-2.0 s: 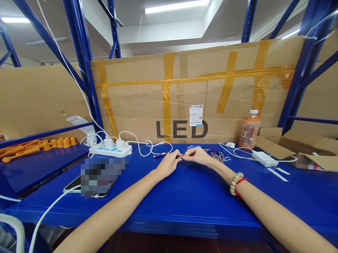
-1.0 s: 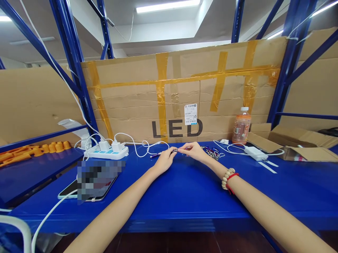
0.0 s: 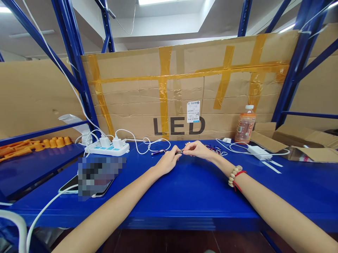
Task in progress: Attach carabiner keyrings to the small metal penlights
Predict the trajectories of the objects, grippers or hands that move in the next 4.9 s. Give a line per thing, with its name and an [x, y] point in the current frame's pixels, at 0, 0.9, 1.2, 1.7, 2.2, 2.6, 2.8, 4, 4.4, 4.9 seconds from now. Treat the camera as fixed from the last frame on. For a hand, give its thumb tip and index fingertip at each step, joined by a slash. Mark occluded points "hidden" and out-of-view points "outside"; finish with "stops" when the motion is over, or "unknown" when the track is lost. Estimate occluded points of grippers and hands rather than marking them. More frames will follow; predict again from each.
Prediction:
small metal carabiner keyring: [182, 151] [182, 153] [182, 153] [181, 148] [182, 148] [183, 149] [182, 152] [181, 150] [182, 147] [187, 139]
left hand: [181, 154]/[181, 155] [180, 156]/[183, 155] [180, 155]/[184, 154] [179, 150]/[182, 152] [181, 151]/[182, 155] [181, 151]/[182, 153] [181, 153]/[182, 156] [179, 152]/[183, 148] stops
right hand: [183, 153]/[184, 154] [181, 154]/[184, 157] [181, 153]/[185, 157] [182, 148]/[181, 149] [183, 150]/[182, 150] [184, 150]/[184, 151] [184, 153]/[184, 153] [181, 152]/[182, 154] [182, 148]/[182, 153] [186, 140]/[184, 141]

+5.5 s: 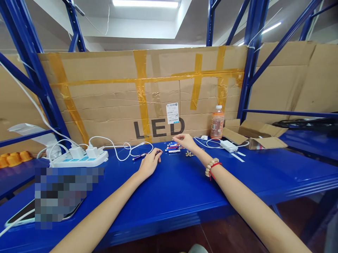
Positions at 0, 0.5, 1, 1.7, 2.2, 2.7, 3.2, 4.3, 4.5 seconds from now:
small metal carabiner keyring: hidden hidden hidden hidden [179, 146] [160, 150] [158, 150] stops
right hand: [172, 139]/[172, 140] [187, 146]/[187, 145] [182, 146]/[178, 146] [181, 148]/[179, 149] [179, 144]/[180, 144] [160, 149]/[160, 150] [160, 150]/[159, 149] [156, 148]/[157, 148] [156, 149]/[157, 149]

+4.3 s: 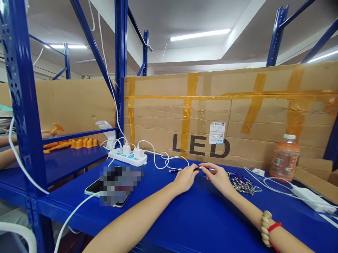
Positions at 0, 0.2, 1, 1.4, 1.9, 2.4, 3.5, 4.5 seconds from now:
black metal penlight: [195, 169] [195, 169] [196, 169] [197, 171] [197, 173] [198, 173] [199, 170] [200, 177]
small metal carabiner keyring: [200, 167] [200, 167] [200, 168] [202, 171] [203, 172] [203, 173] [203, 169] [205, 176]
left hand: [198, 171]/[200, 171] [198, 170]/[199, 172] [198, 170]/[201, 170] [200, 172]/[203, 175] [200, 175]/[201, 176] [200, 176]/[201, 176] [202, 170]/[205, 175] [203, 178]/[205, 182]
right hand: [200, 167]/[198, 166] [200, 167]/[198, 167] [200, 169]/[197, 167] [203, 174]/[198, 172] [204, 176]/[202, 176] [202, 176]/[202, 178] [205, 170]/[200, 168] [205, 179]/[208, 180]

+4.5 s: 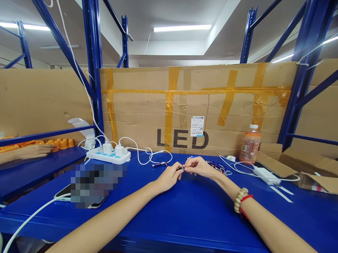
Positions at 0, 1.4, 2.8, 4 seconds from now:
black metal penlight: [180, 169] [176, 162] [171, 164] [173, 165]
small metal carabiner keyring: [184, 167] [180, 160] [193, 158] [180, 164]
left hand: [182, 169]/[184, 173] [180, 162]/[183, 164] [178, 164]/[173, 167] [178, 168]/[174, 169]
right hand: [184, 170]/[187, 170] [181, 161]/[178, 161] [195, 159]/[191, 156] [178, 165]/[177, 165]

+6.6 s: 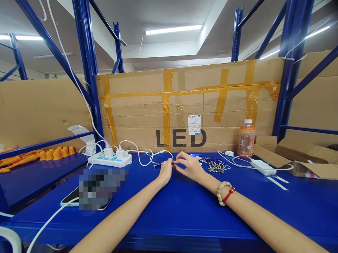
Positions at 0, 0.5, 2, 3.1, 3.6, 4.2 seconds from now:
small metal carabiner keyring: [174, 163] [174, 165] [178, 160] [181, 159] [183, 163] [183, 164]
left hand: [171, 157]/[174, 166] [169, 159]/[171, 164] [176, 158]/[179, 162] [181, 162]/[184, 159] [182, 165]/[184, 166] [182, 167]/[181, 169]
right hand: [176, 164]/[174, 164] [177, 169]/[175, 166] [179, 160]/[181, 160] [181, 157]/[179, 156] [183, 164]/[185, 165] [183, 165]/[187, 167]

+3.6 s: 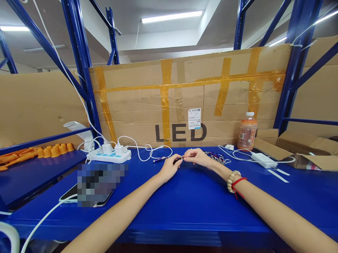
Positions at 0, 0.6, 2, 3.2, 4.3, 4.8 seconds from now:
left hand: [183, 160]/[184, 160] [182, 161]/[181, 163] [182, 156]/[183, 150] [179, 158]/[178, 153] [181, 157]/[177, 155] [180, 158]/[177, 159]
right hand: [183, 159]/[185, 160] [183, 160]/[187, 162] [181, 153]/[180, 155] [205, 155]/[204, 154] [204, 155]/[204, 158] [204, 155]/[204, 159]

